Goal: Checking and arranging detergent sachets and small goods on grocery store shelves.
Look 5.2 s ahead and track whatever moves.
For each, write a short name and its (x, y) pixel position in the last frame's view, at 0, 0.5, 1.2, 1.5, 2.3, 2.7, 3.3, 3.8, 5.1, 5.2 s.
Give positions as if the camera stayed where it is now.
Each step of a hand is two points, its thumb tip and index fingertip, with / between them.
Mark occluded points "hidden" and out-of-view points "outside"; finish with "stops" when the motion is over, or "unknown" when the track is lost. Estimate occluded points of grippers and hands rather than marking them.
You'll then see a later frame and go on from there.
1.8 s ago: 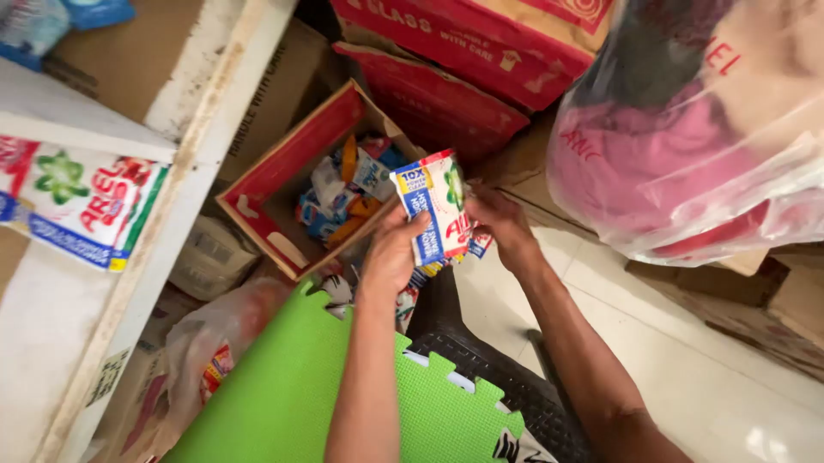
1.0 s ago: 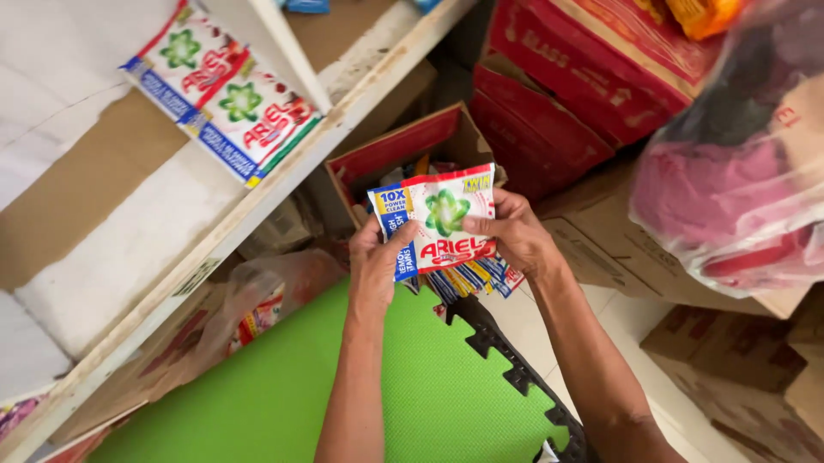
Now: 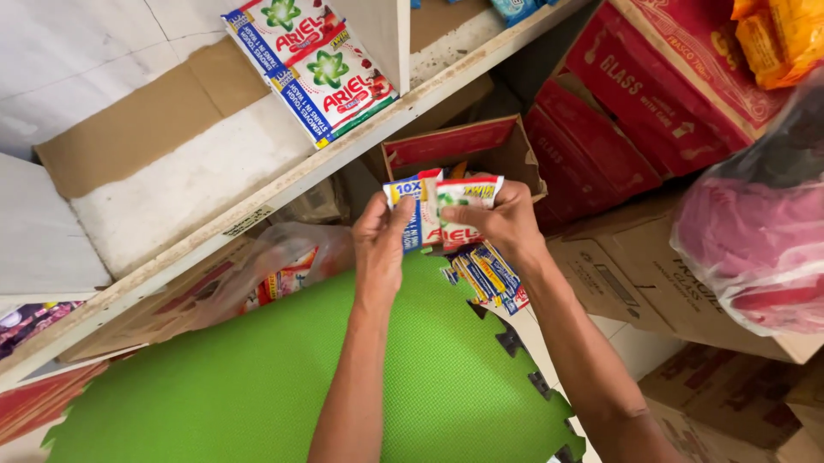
red-edged Ariel detergent sachet pack: (443, 211) (434, 212) (395, 214) (386, 212) (362, 207) (358, 215) (364, 214) (362, 218) (353, 223) (349, 225)
left hand: (409, 202)/(412, 194) (387, 202)/(394, 195) (386, 229)/(374, 198) (392, 237)/(378, 204) (392, 226)/(375, 201) (387, 227)/(370, 202) (385, 226)/(370, 203) (376, 230)/(369, 205) (336, 207)/(334, 198) (338, 207)/(331, 196)
right hand: (447, 214)/(451, 201) (443, 212)/(446, 198) (434, 232)/(435, 203) (425, 227)/(433, 217) (406, 227)/(404, 215) (399, 221)/(398, 212) (396, 197)/(396, 198) (392, 204)/(394, 196) (369, 221)/(375, 219) (366, 224)/(371, 221)

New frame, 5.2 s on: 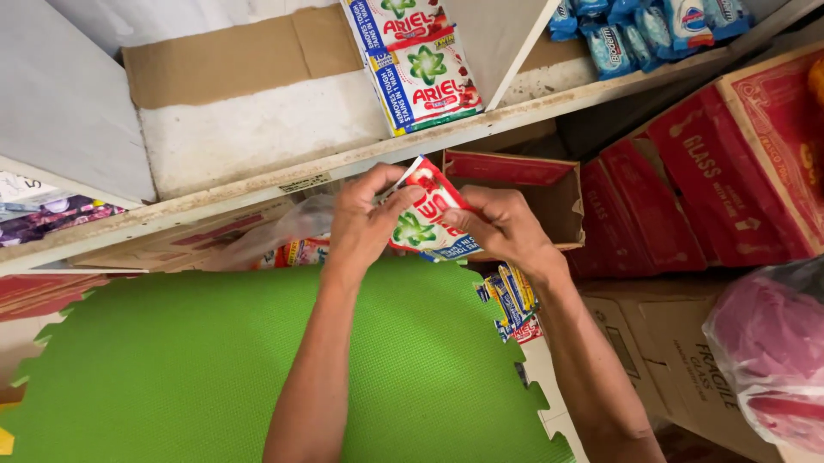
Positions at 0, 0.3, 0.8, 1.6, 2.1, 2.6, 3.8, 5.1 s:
red-edged Ariel detergent sachet pack: (427, 213) (435, 199) (428, 212) (438, 226) (425, 184) (424, 205) (383, 22) outside
left hand: (423, 193)/(419, 180) (426, 201)/(424, 196) (418, 190)/(414, 184) (429, 206)/(423, 201) (384, 186)/(387, 174) (399, 198)/(398, 190) (364, 66)/(364, 33) (381, 64)/(360, 32)
right hand: (445, 217)/(447, 216) (450, 195)/(458, 190) (436, 216)/(450, 199) (440, 212)/(444, 203) (461, 176)/(463, 161) (453, 205)/(449, 198) (430, 46)/(422, 15) (396, 56)/(400, 23)

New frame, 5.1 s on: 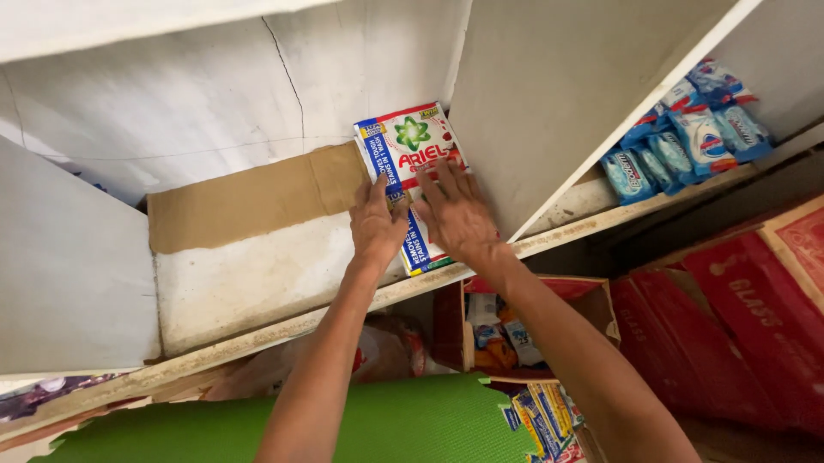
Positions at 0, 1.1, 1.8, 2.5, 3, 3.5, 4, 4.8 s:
green-edged Ariel detergent sachet pack: hidden (576, 384) (576, 384) (588, 387) (589, 379) (584, 383) (592, 398) outside
left hand: (403, 204)/(383, 176) (513, 354)/(499, 329) (596, 409)/(592, 402) (561, 399)/(559, 401) (561, 397)/(557, 398) (561, 402)/(556, 401) (587, 415)/(578, 410) outside/(638, 447)
right hand: (418, 205)/(421, 174) (622, 383)/(611, 398) (575, 409)/(581, 397) (579, 406)/(579, 402) (584, 404)/(585, 402) (580, 411)/(582, 404) (589, 447)/(591, 448) outside/(657, 447)

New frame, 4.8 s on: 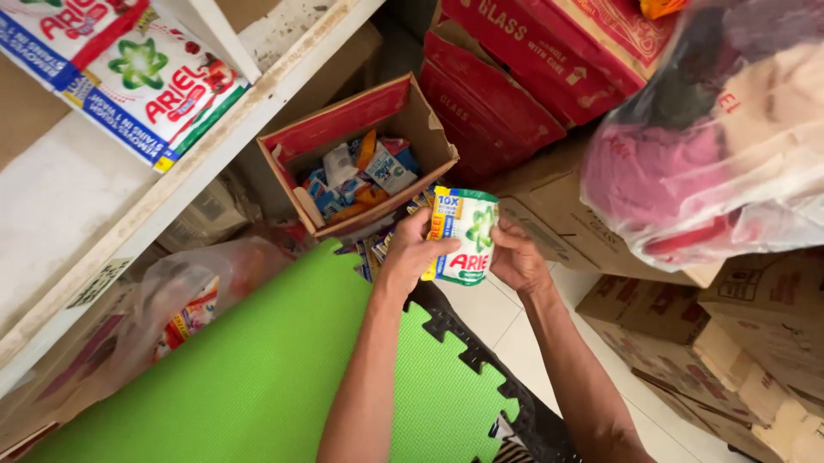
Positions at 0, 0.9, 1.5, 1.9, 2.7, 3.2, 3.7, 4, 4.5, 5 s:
green-edged Ariel detergent sachet pack: (461, 237) (415, 256) (372, 274) (337, 278) (314, 279) (298, 290) (199, 319) (213, 307) stops
left hand: (458, 243)/(455, 220) (395, 254)/(391, 237) (338, 264)/(340, 260) (287, 269)/(285, 267) (249, 279)/(255, 274) (282, 298)/(264, 289) (154, 350)/(153, 373) (144, 337)/(136, 335) (124, 340)/(128, 349) (102, 384)/(91, 366)
right hand: (498, 228)/(477, 211) (441, 237)/(431, 236) (361, 276)/(357, 252) (327, 284)/(326, 257) (300, 272)/(301, 243) (310, 282)/(306, 263) (315, 348)/(306, 344) (228, 383)/(227, 286) (289, 368)/(274, 320) (272, 333)/(257, 309)

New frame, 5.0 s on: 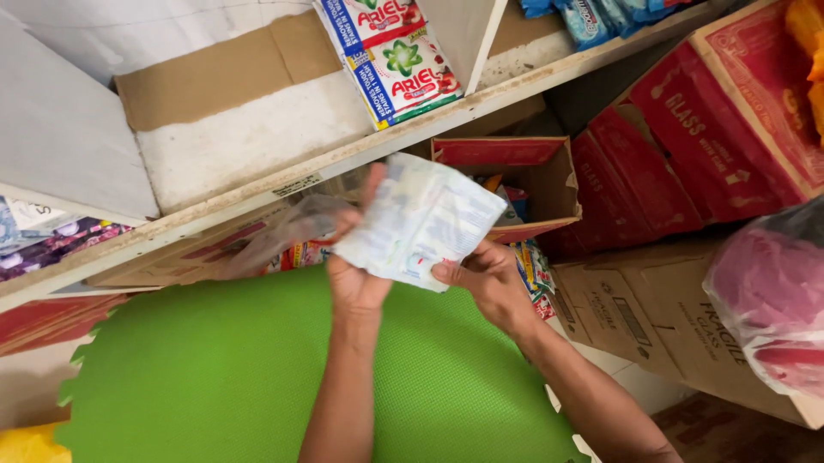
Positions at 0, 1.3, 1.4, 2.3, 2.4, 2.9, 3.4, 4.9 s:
green-edged Ariel detergent sachet pack: (420, 223) (432, 230) (436, 226) (431, 237) (427, 239) (414, 248) (396, 282) (320, 356)
left hand: (346, 237)/(347, 222) (401, 217)/(401, 214) (409, 219)/(408, 215) (408, 230)/(394, 209) (400, 229)/(387, 211) (383, 244)/(378, 219) (360, 278)/(347, 249) (312, 337)/(297, 324)
right hand: (441, 266)/(438, 244) (423, 230)/(428, 220) (424, 220)/(434, 217) (438, 215)/(437, 208) (439, 223)/(436, 213) (425, 230)/(419, 218) (408, 268)/(403, 244) (338, 356)/(331, 342)

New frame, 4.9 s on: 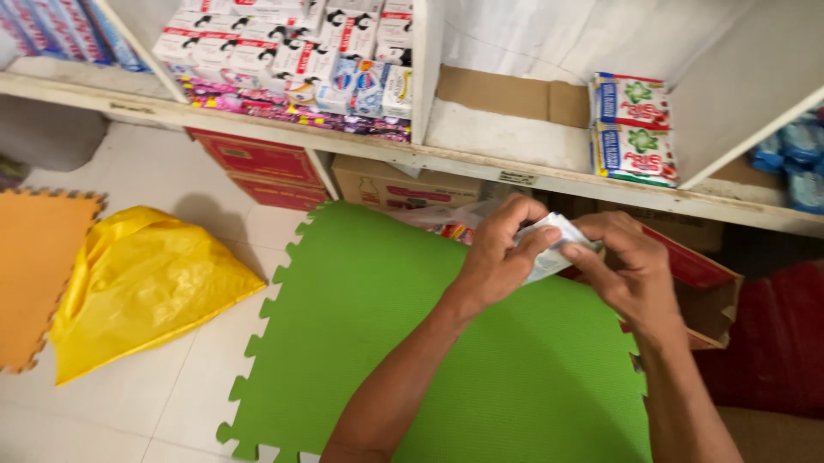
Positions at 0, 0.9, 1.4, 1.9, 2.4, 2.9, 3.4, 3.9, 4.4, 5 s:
green-edged Ariel detergent sachet pack: (551, 247) (544, 267) (542, 264) (539, 260) (546, 259) (528, 254) (528, 257) (537, 259) (529, 260) (527, 258)
left hand: (556, 232)/(546, 222) (542, 252)/(541, 228) (536, 238)/(533, 220) (538, 243)/(535, 239) (544, 247)/(539, 242) (526, 248)/(522, 234) (526, 255)/(526, 231) (534, 257)/(533, 235) (534, 253)/(530, 230) (519, 242)/(513, 239)
right hand: (563, 252)/(569, 238) (566, 263)/(566, 258) (560, 257)/(562, 251) (549, 255)/(556, 250) (553, 247)/(557, 242) (542, 257)/(546, 253) (538, 264)/(542, 254) (534, 272)/(535, 254) (541, 263)/(542, 255) (543, 248)/(542, 242)

